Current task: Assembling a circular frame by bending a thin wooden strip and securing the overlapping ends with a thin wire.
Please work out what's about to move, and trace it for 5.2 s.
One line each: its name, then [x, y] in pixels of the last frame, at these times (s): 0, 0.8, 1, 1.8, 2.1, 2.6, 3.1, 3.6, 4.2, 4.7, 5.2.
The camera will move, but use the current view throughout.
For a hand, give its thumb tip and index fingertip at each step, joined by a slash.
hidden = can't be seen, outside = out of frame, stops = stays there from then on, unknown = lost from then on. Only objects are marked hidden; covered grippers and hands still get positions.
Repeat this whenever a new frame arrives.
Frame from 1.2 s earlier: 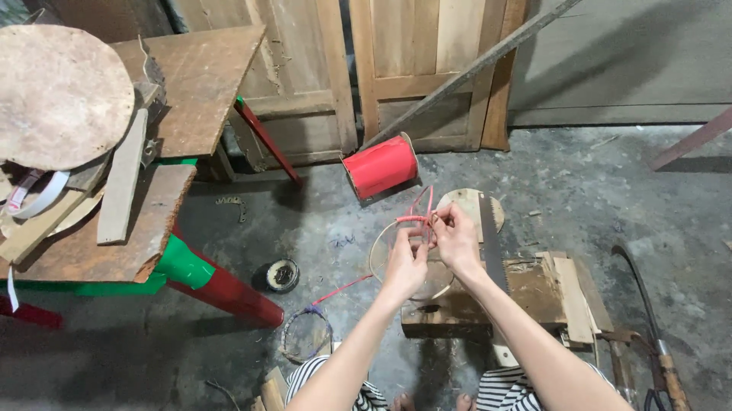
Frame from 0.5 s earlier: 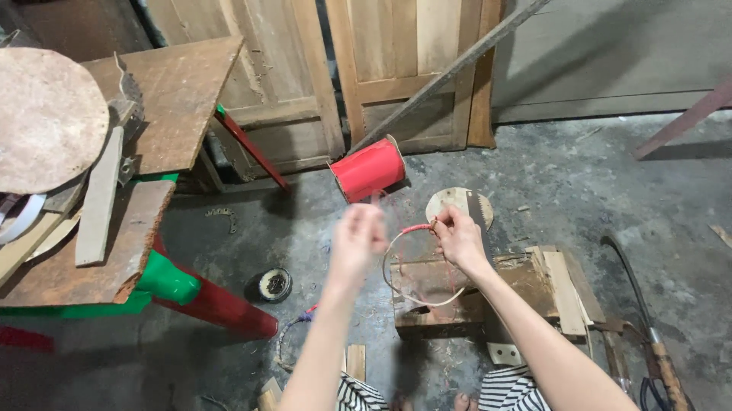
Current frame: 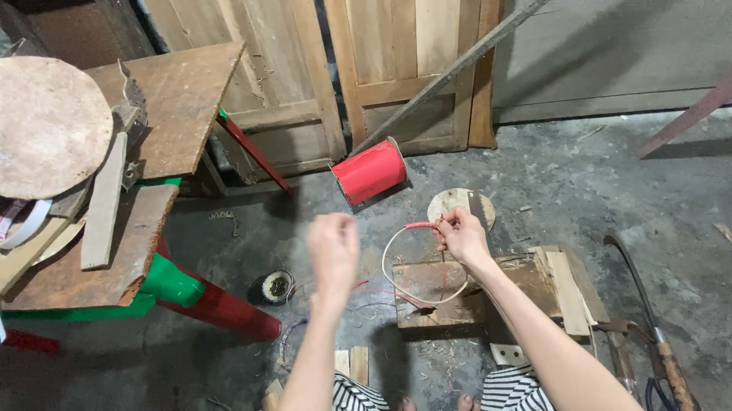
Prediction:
thin wooden hoop: [426, 264] [413, 256] [417, 260] [434, 278] [433, 281] stops
thin red binding strip: [432, 229] [427, 226] [428, 229] [414, 240] [405, 245] [408, 239] [406, 236] [408, 236] [402, 246] stops
left hand: [355, 231]/[355, 224] [431, 245]/[432, 234] [436, 247]/[436, 241] [418, 246]/[424, 244] [422, 243]/[429, 239] [421, 237]/[427, 234] [418, 232]/[422, 228] [425, 233]/[426, 228] [407, 237]/[407, 223] [418, 238]/[415, 236] [415, 242]/[417, 240]
right hand: [440, 224]/[437, 225] [437, 216]/[436, 219] [437, 220]/[436, 222] [426, 241]/[424, 240] [429, 239]/[426, 240] [427, 237]/[426, 242] [426, 242]/[420, 236] [426, 239]/[421, 239] [426, 239]/[424, 238] [425, 242]/[422, 244] [425, 245]/[422, 249]

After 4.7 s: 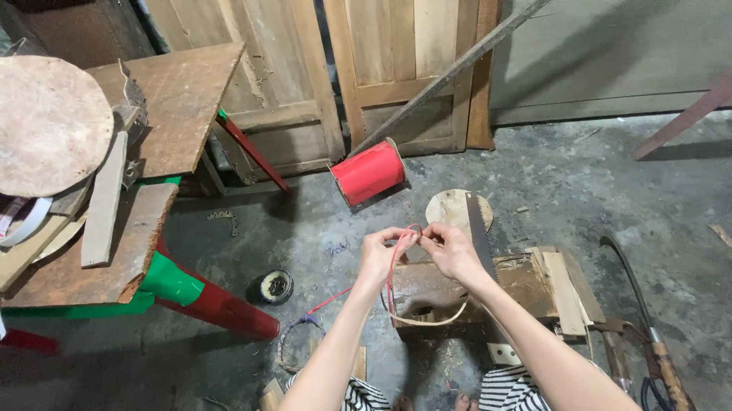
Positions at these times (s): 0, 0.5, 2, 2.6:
thin red binding strip: [398, 248] [396, 243] [454, 205] [456, 212]
left hand: [415, 237]/[412, 235] [412, 241]/[414, 239] [423, 249]/[427, 252] [411, 253]/[412, 248]

